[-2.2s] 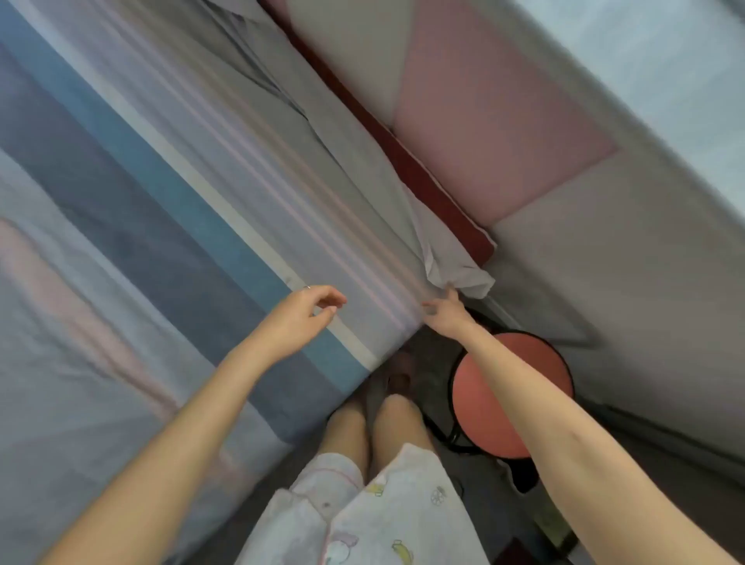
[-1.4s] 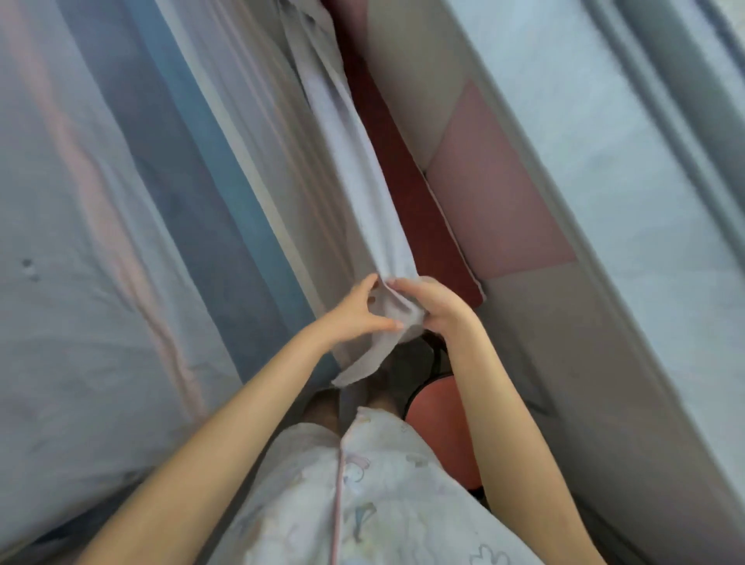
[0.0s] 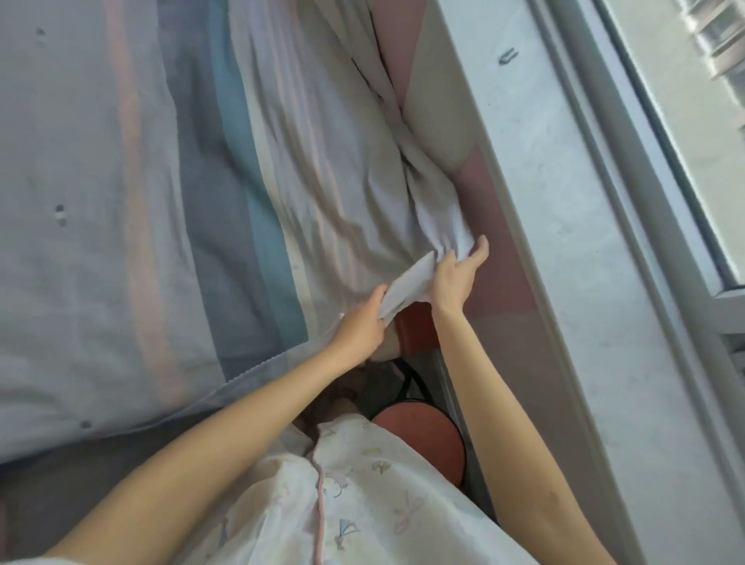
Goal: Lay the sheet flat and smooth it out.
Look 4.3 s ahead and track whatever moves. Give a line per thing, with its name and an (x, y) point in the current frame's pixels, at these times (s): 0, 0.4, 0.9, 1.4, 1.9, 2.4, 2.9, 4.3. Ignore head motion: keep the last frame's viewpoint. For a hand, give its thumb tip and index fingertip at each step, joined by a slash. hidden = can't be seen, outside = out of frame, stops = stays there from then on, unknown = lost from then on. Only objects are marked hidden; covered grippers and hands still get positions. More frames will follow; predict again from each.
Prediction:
striped grey-blue bed sheet: (221, 198) (7, 227) outside outside outside outside outside outside
left hand: (378, 315)/(390, 289) (171, 337)/(169, 299) outside outside outside outside outside outside
right hand: (458, 252)/(482, 237) (221, 206)/(191, 172) outside outside outside outside outside outside

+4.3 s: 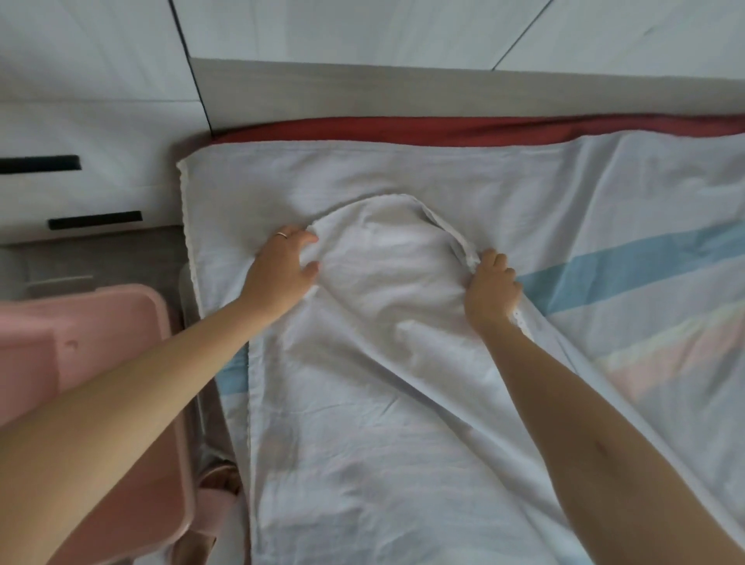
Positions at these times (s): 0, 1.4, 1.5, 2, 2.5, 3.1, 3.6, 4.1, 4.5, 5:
striped grey-blue bed sheet: (454, 361) (401, 332) (390, 339) (420, 361) (467, 366) (466, 356) (457, 318) (411, 332) (399, 367) (388, 383)
left hand: (315, 263)/(314, 233) (134, 173)/(140, 175) (112, 152)/(118, 149) (320, 277)/(331, 244) (308, 262)/(320, 231) (301, 259)/(321, 237) (302, 231)/(311, 220) (284, 222)/(266, 205) (247, 335)/(243, 336) (219, 362)/(242, 368)
right hand: (488, 278)/(495, 256) (425, 227)/(416, 192) (418, 226)/(412, 189) (467, 271)/(488, 245) (564, 329)/(559, 324) (539, 279)/(540, 279) (553, 145)/(549, 142) (399, 169)/(407, 137) (320, 177)/(311, 175) (266, 221)/(252, 218)

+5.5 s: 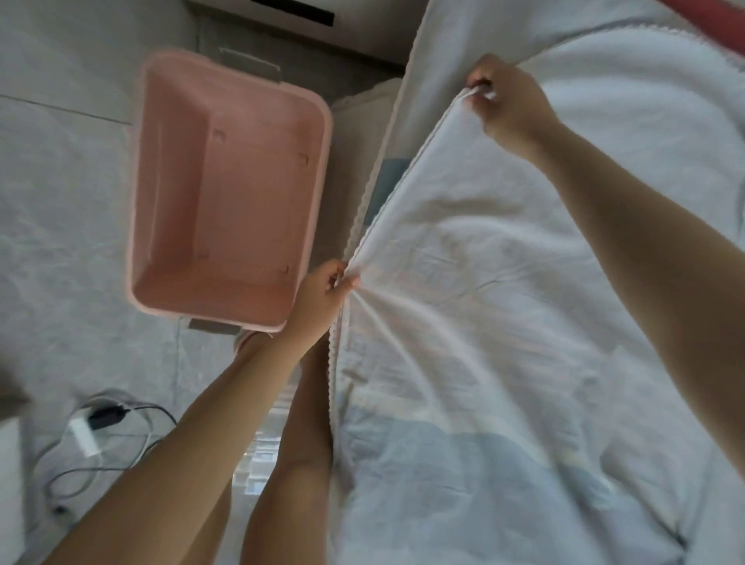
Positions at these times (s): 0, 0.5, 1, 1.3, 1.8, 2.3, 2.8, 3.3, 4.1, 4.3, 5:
striped grey-blue bed sheet: (524, 326) (495, 395) (509, 444) (469, 514) (420, 545) outside outside outside (424, 564) outside outside
left hand: (358, 273)/(351, 286) (357, 367)/(343, 367) (347, 418)/(345, 405) (323, 522)/(323, 503) (303, 538)/(305, 538) (292, 551)/(293, 547) (295, 559)/outside outside (299, 562)/(301, 527) outside outside
right hand: (473, 90)/(470, 83) (447, 153)/(448, 118) (328, 500)/(318, 498) outside/(301, 544) outside outside outside outside outside outside outside

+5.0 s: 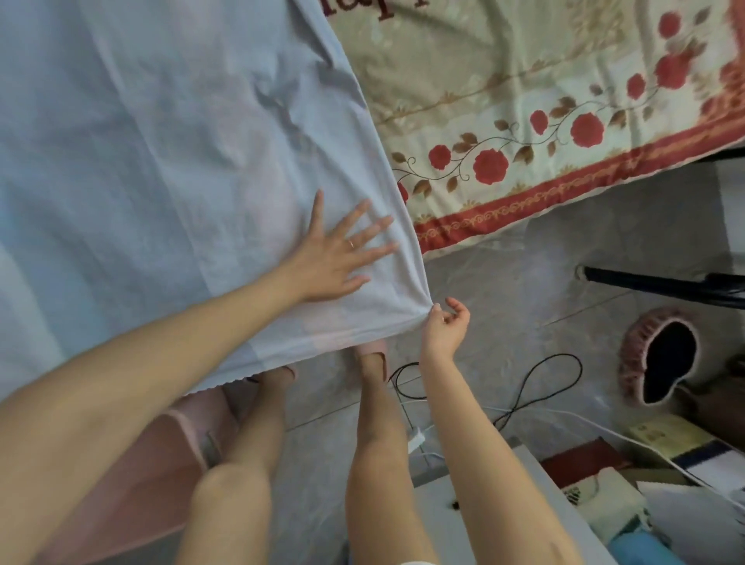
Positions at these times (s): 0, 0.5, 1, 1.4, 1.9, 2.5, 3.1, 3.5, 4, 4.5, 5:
striped grey-blue bed sheet: (186, 175) (154, 180) (125, 225) outside outside outside outside outside outside outside outside
left hand: (367, 274)/(391, 232) (286, 181)/(291, 134) (177, 327)/(163, 284) outside outside outside outside outside outside outside outside
right hand: (438, 306)/(445, 301) (340, 260)/(319, 229) (240, 301)/(214, 278) (72, 269)/(19, 231) outside outside outside outside outside outside outside

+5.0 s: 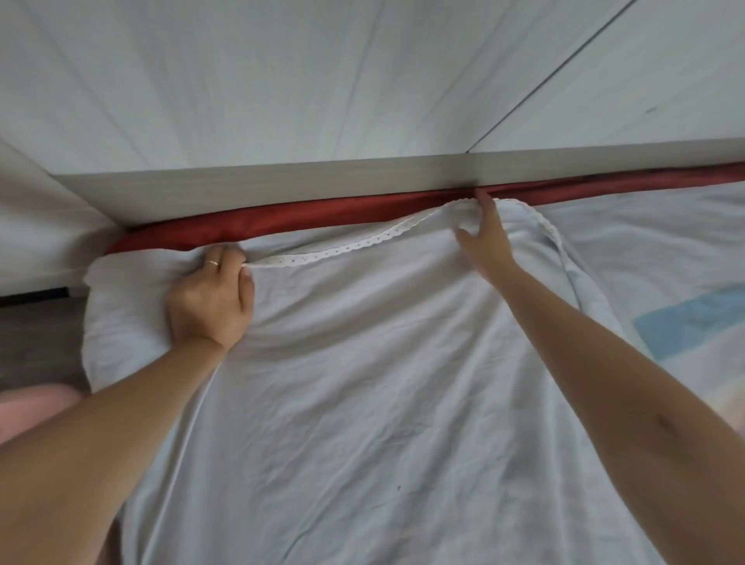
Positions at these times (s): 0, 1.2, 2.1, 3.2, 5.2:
striped grey-blue bed sheet: (407, 384) outside outside outside outside
left hand: (237, 265)/(231, 262) outside outside outside outside
right hand: (457, 226)/(478, 190) outside outside outside outside

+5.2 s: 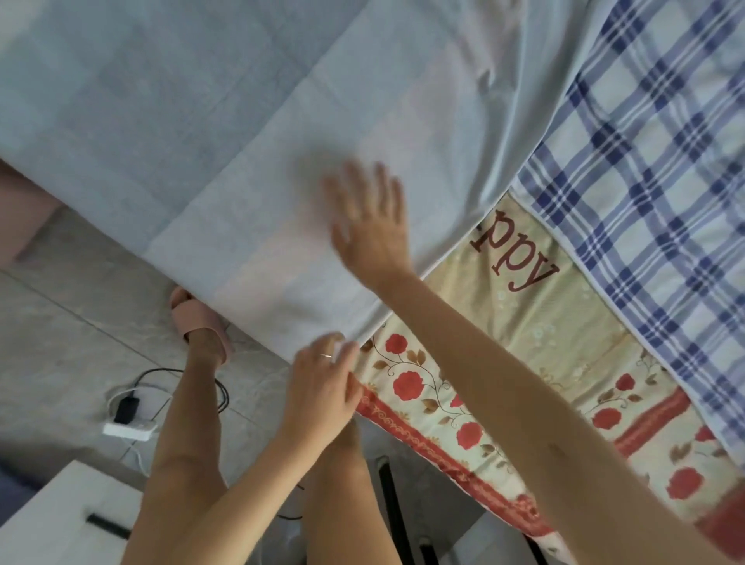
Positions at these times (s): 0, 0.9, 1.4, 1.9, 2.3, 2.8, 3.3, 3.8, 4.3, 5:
striped grey-blue bed sheet: (268, 140) (230, 50) outside outside outside outside outside outside outside outside
left hand: (352, 373)/(352, 348) (264, 320)/(278, 256) outside outside outside outside outside outside outside outside
right hand: (347, 220)/(335, 173) (396, 73)/(466, 60) outside outside outside outside outside outside outside outside

